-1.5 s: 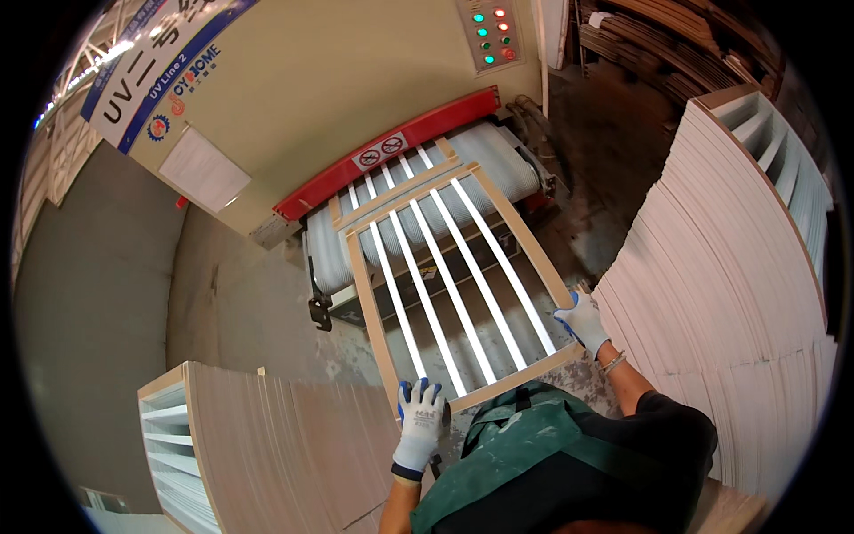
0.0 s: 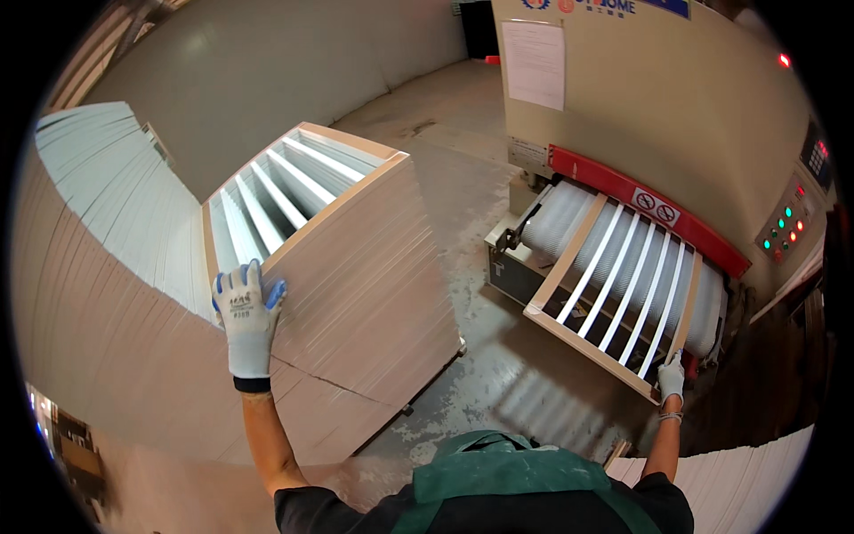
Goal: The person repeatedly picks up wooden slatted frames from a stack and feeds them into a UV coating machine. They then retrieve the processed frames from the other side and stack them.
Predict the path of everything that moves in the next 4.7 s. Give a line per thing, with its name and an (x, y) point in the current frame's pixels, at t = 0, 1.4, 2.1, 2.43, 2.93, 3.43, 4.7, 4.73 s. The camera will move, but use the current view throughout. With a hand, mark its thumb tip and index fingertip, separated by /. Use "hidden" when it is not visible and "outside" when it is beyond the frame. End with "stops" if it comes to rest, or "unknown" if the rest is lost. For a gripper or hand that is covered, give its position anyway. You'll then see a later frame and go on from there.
wooden frame with white slats: (623, 284) (655, 250) (655, 250) (655, 250) (655, 250) hidden hidden hidden
wooden frame with white slats: (287, 200) (495, 284) (572, 358) (581, 345) (592, 325) (601, 307) (622, 264) (624, 264)
wooden frame with white slats: hidden (284, 207) (284, 207) (284, 207) (284, 207) (284, 207) (302, 221) (317, 230)
left hand: (283, 286)/(256, 262) (397, 418)/(405, 405) (454, 426)/(470, 410) (471, 415)/(488, 397) (495, 393)/(512, 373) (520, 375)/(526, 347) (297, 325)/(281, 301) (301, 336)/(285, 310)
right hand: (665, 365)/(681, 348) (577, 380)/(587, 372) (599, 447)/(606, 449) (611, 430)/(621, 428) (613, 431)/(647, 417) (629, 410)/(655, 392) (636, 317)/(653, 299) (625, 308)/(639, 293)

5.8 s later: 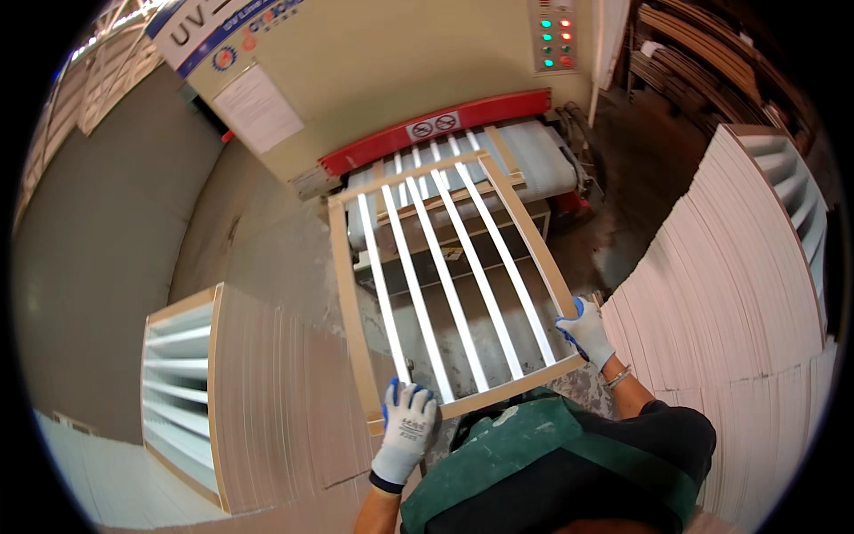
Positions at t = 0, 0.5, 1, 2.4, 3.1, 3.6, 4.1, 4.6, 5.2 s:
wooden frame with white slats: (451, 280) (496, 272) (495, 248) (471, 202) (442, 192) (443, 165) stops
wooden frame with white slats: (180, 390) (180, 390) (180, 390) (182, 389) (188, 394) (211, 393) (277, 367) (394, 275) (473, 267)
left hand: (432, 421)/(431, 400) (474, 409)/(473, 385) (461, 381)/(459, 360) (246, 456)/(214, 454) (256, 461)/(225, 458) (289, 484)/(260, 477) (363, 506)/(343, 494) (394, 437)/(390, 415) (448, 389)/(446, 373)
right hand: (557, 321)/(564, 307) (591, 322)/(598, 311) (576, 299)/(585, 279) (555, 223)/(556, 194) (424, 242)/(412, 209) (375, 259)/(366, 265) (387, 299)/(383, 283) (528, 314)/(531, 300) (569, 310)/(578, 296)

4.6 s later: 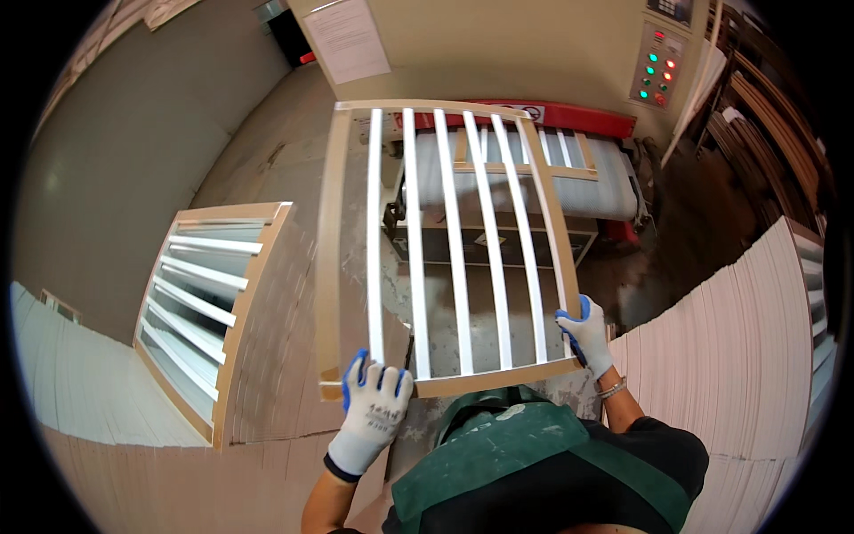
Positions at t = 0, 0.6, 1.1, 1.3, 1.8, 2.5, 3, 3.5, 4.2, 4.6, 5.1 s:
wooden frame with white slats: (447, 240) (518, 257) (516, 229) (515, 225) (508, 200) (509, 190) (514, 155) stops
wooden frame with white slats: (207, 300) (207, 300) (207, 300) (207, 300) (207, 300) (203, 299) (222, 308) (302, 302) (507, 267) (531, 266) (532, 242)
left hand: (399, 398)/(403, 376) (458, 366)/(461, 350) (472, 334)/(465, 317) (513, 325)/(515, 277) (594, 478)/(647, 333) (262, 350)/(228, 327) (280, 398)/(256, 376) (361, 445)/(358, 421) (455, 406)/(468, 369) (478, 387)/(491, 353) (488, 351)/(501, 320)
right hand: (558, 319)/(564, 306) (591, 328)/(603, 318) (589, 292)/(604, 265) (588, 280)/(601, 254) (586, 253)/(596, 229) (573, 223)/(585, 198) (446, 237)/(438, 223) (430, 295)/(430, 276) (577, 349)/(590, 337) (594, 342)/(605, 336) (599, 310)/(615, 281)

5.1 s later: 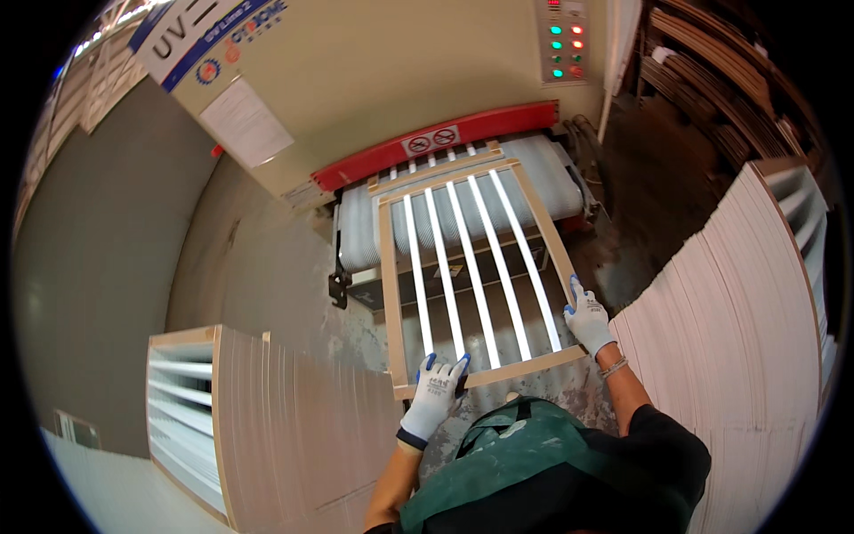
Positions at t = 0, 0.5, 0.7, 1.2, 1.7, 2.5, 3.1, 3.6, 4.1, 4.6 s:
wooden frame with white slats: (474, 270) (464, 251) (465, 241) (465, 220) (446, 188) (446, 188) (446, 188) (446, 188) (446, 188) hidden
wooden frame with white slats: (184, 414) (184, 414) (184, 414) (184, 414) (231, 450) (367, 348) (457, 332) (464, 307) (458, 280) (454, 260)
left hand: (463, 389)/(466, 356) (369, 398)/(348, 378) (272, 440)/(241, 430) (243, 475)/(222, 473) (328, 525)/(300, 521) (384, 494)/(381, 480) (429, 463)/(428, 442) (435, 435)/(430, 418) (441, 406)/(433, 386) outside
right hand: (569, 311)/(577, 276) (563, 279)/(568, 249) (562, 263)/(564, 233) (554, 229)/(552, 203) (384, 256)/(375, 270) (497, 352)/(499, 335) (559, 363)/(568, 352) (557, 334)/(567, 318) (562, 337)/(575, 301) (557, 299)/(565, 266)

